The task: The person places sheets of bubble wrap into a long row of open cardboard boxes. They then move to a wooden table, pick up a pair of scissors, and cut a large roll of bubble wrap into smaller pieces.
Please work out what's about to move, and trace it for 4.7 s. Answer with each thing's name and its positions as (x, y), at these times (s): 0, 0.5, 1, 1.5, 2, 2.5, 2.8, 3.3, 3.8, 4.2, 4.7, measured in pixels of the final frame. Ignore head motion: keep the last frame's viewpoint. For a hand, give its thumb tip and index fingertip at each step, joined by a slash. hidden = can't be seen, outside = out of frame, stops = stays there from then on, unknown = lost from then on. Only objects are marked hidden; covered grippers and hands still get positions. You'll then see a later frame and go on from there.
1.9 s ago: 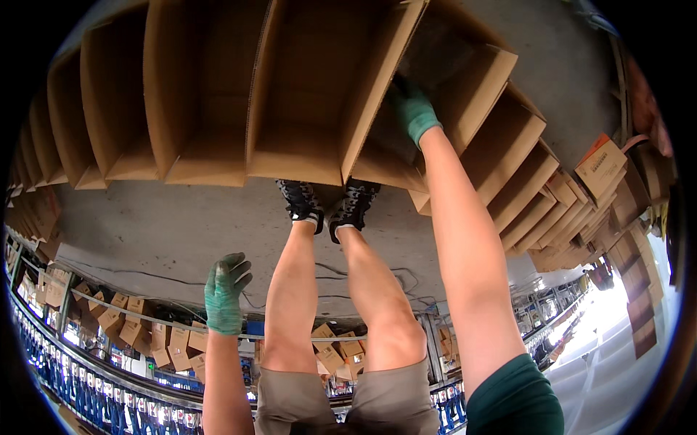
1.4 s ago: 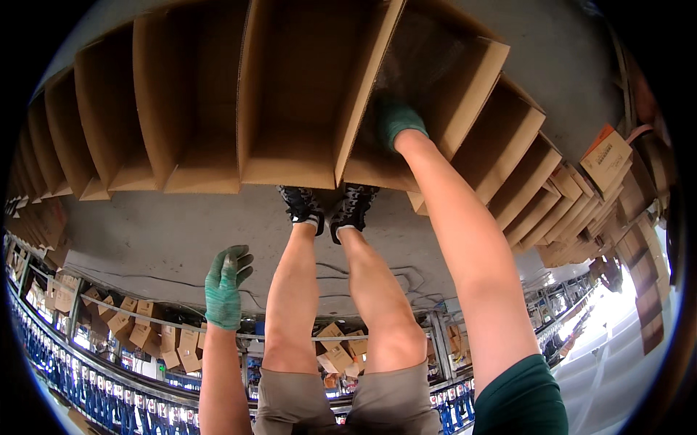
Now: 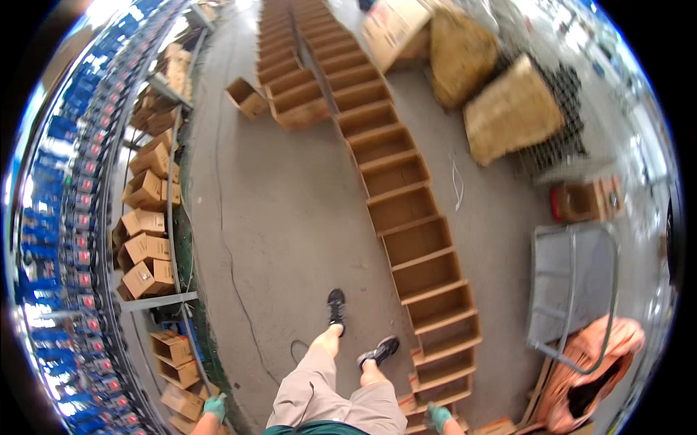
left hand: (227, 394)/(231, 398) (239, 353)/(241, 351) (180, 285)/(182, 284) (164, 183)/(164, 182) (162, 111)/(164, 112) (178, 79)/(179, 81) (183, 36)/(184, 36) (198, 39)/(199, 40) outside (213, 3)/(213, 4) outside
right hand: (432, 401)/(428, 407) (421, 354)/(424, 357) (317, 199)/(319, 207) (235, 95)/(243, 98) (233, 62)/(235, 67) (232, 26)/(233, 29) (236, 24)/(236, 25) outside outside outside outside

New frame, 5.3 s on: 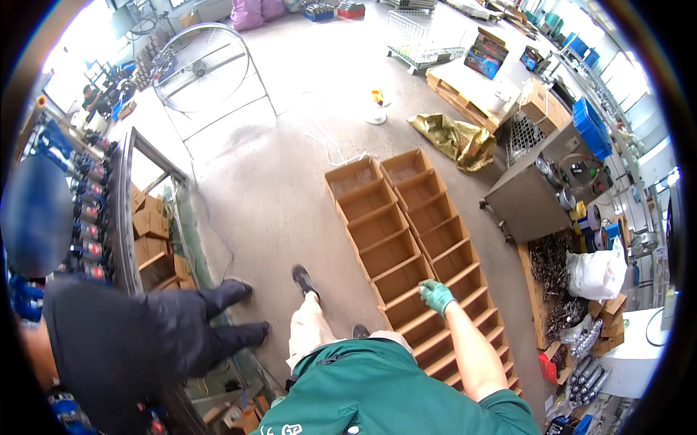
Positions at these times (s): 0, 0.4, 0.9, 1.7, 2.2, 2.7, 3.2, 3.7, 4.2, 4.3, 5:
roll of bubble wrap: (500, 101) (500, 101) (500, 101) (500, 101) (500, 101) (500, 101) (500, 101) (497, 98) (493, 98) (491, 101) (486, 91)
red-handled scissors: hidden hidden (508, 94) (508, 94) (508, 94) (508, 94) (509, 100) (508, 102) (492, 91) (491, 89) (486, 85)
left hand: (288, 393)/(289, 392) (227, 241)/(228, 240) (232, 144)/(234, 145) (337, 25)/(339, 26) (381, 35)/(381, 37) (457, 47)/(460, 49) (504, 88)/(514, 92) (494, 86)/(495, 88) (478, 79)/(478, 81) (476, 77)/(480, 78) (474, 78)/(473, 79)
right hand: (419, 289)/(418, 286) (403, 252)/(403, 256) (368, 154)/(369, 158) (364, 111)/(363, 113) (451, 67)/(453, 69) (502, 95)/(504, 97) (505, 106)/(511, 108) (499, 101)/(503, 109) (492, 98)/(491, 104) (492, 96)/(491, 101) (488, 92)/(488, 98)

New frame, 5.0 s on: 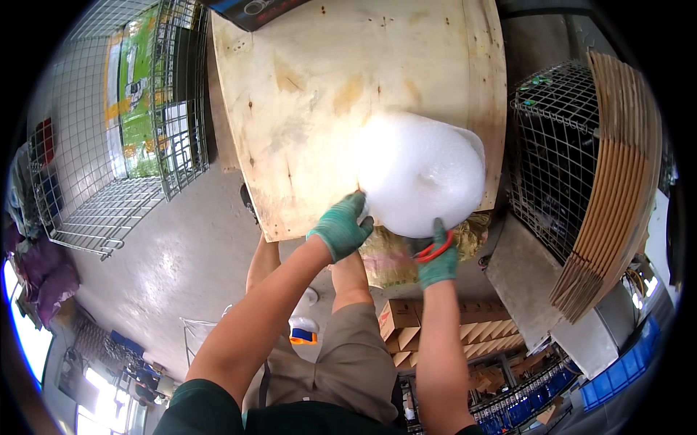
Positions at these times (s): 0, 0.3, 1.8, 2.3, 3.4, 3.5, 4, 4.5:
roll of bubble wrap: (421, 175) (411, 178) (387, 179) (368, 177) (338, 198) (337, 197) (331, 195) (327, 198)
red-handled scissors: (431, 248) (462, 259) (408, 249) (382, 259) (351, 231) (346, 224) (313, 211) (298, 183)
left hand: (369, 216)/(365, 200) (350, 198)/(331, 162) (348, 129)/(348, 123) (334, 186)/(313, 142) (331, 194)/(317, 138) (333, 193)/(313, 140) (325, 178)/(303, 151) (331, 179)/(309, 159)
right hand: (438, 221)/(440, 215) (454, 234)/(460, 230) (418, 219)/(423, 210) (402, 233)/(397, 228) (354, 229)/(371, 239) (350, 220)/(367, 232) (342, 221)/(351, 223) (310, 177)/(340, 195)

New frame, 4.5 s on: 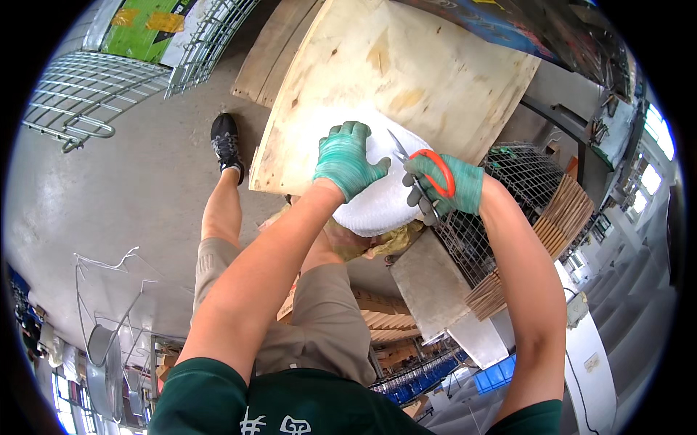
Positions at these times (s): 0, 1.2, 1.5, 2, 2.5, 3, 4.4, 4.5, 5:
roll of bubble wrap: (377, 177) (383, 171) (383, 171) (388, 169) (384, 170) (376, 165) (386, 165) stops
red-handled scissors: (417, 171) (427, 180) (430, 188) (426, 180) (408, 149) (408, 143) (413, 151) (414, 151) (418, 155)
left hand: (383, 163)/(365, 135) (384, 153)/(372, 135) (377, 151)/(368, 134) (379, 154)/(371, 137) (384, 161)/(376, 144) (384, 157)/(380, 151) (384, 154)/(375, 144) (385, 156)/(377, 147) (388, 151)/(369, 138)
right hand: (407, 164)/(410, 186) (416, 186)/(412, 195) (425, 198)/(418, 205) (416, 182)/(416, 194) (388, 148)/(396, 165) (386, 135)/(402, 157) (397, 149)/(405, 163) (395, 149)/(403, 161) (405, 160)/(414, 171)

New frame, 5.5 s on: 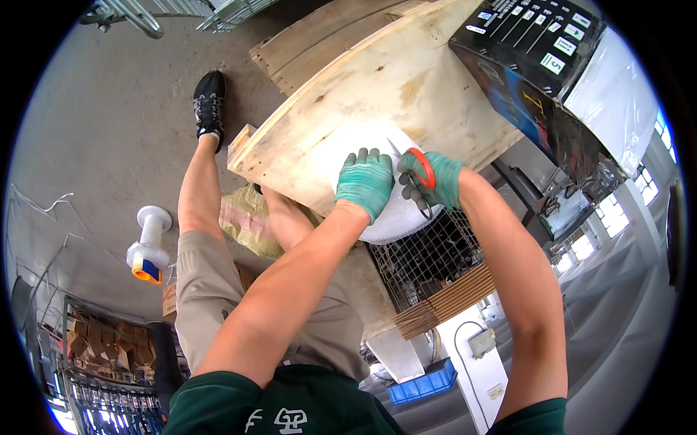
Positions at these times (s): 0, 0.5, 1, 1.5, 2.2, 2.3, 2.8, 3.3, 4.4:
red-handled scissors: (414, 173) (410, 160) (410, 160) (409, 163) (419, 166) (417, 165) (421, 168) (411, 167) (403, 147)
left hand: (385, 175)/(381, 165) (385, 172)/(383, 166) (385, 177)/(381, 161) (381, 169)/(376, 149) (383, 167)/(375, 152) (386, 169)/(378, 152) (382, 164)/(373, 151) (382, 166)/(374, 151) (377, 161)/(372, 147)
right hand: (399, 161)/(403, 177) (391, 144)/(397, 161) (396, 142)/(399, 161) (398, 161)/(397, 166) (409, 168)/(412, 182) (404, 164)/(408, 178) (411, 169)/(407, 178) (398, 161)/(400, 170) (392, 138)/(394, 150)

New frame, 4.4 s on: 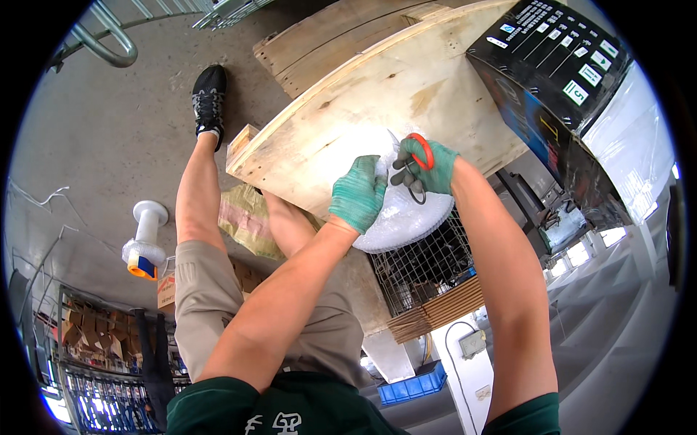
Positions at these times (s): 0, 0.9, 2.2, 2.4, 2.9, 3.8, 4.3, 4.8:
red-handled scissors: (411, 161) (422, 185) (412, 159) (404, 152) (431, 168) (420, 170) (419, 171) (412, 162)
left hand: (382, 174)/(378, 159) (366, 170)/(357, 157) (371, 167)/(362, 154) (371, 177)/(366, 162) (351, 168)/(341, 155) (362, 165)/(350, 150) stops
right hand: (400, 151)/(400, 163) (410, 183)/(409, 195) (394, 155)/(397, 162) (391, 148)/(392, 157) (417, 163)/(412, 169) (407, 162)/(408, 181) (406, 161)/(407, 180) (398, 155)/(400, 173)

